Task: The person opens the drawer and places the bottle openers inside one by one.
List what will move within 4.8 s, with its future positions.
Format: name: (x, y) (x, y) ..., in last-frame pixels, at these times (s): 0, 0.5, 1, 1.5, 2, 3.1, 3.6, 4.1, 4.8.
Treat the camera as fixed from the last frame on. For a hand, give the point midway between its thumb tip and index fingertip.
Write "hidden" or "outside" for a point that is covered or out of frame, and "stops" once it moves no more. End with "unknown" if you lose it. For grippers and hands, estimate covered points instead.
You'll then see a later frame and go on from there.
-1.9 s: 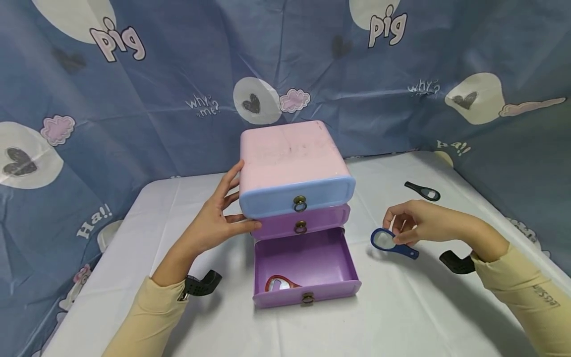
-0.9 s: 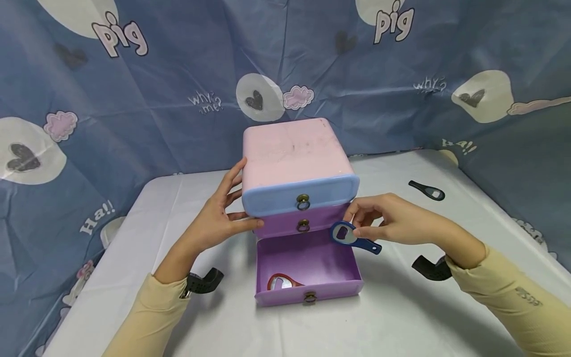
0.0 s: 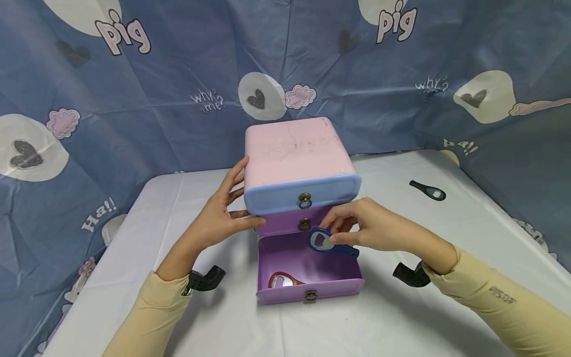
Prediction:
blue bottle opener: (329, 243) (319, 249) (311, 257) (308, 265) (307, 269) (303, 273) (306, 273) stops
right hand: (322, 238) (310, 244) (300, 250) (295, 259) (294, 264) (292, 270) (295, 265) (308, 247) (346, 212)

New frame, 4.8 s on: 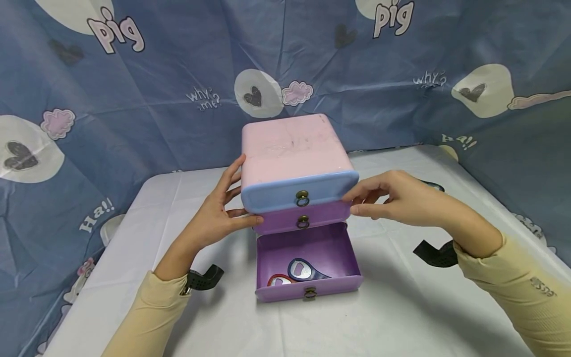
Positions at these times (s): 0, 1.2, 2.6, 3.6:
right hand: (343, 210) (431, 177) unknown

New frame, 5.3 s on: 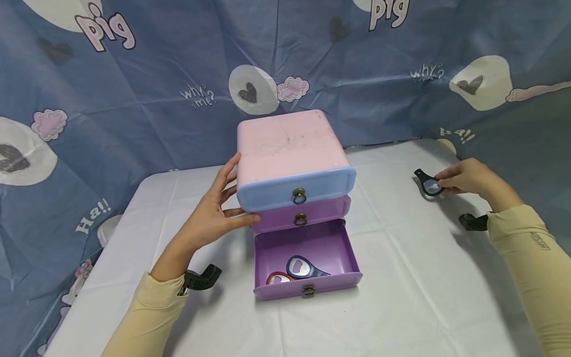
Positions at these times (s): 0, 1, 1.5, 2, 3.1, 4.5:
black bottle opener: hidden (408, 187) (399, 193) (394, 199) (376, 221) (333, 246)

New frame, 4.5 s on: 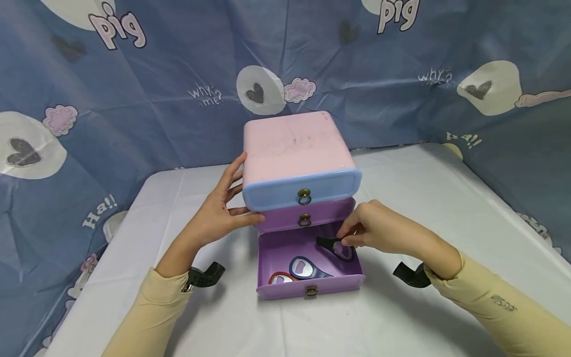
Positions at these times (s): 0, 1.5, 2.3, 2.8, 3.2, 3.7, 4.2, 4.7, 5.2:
purple plastic drawer: (309, 265) (309, 265) (309, 265) (309, 265) (309, 265) (309, 264) (309, 263) (308, 254) (304, 241)
right hand: (335, 243) (317, 288) (306, 330) (305, 323) (310, 319) (308, 319) (315, 300) (310, 277) (307, 254)

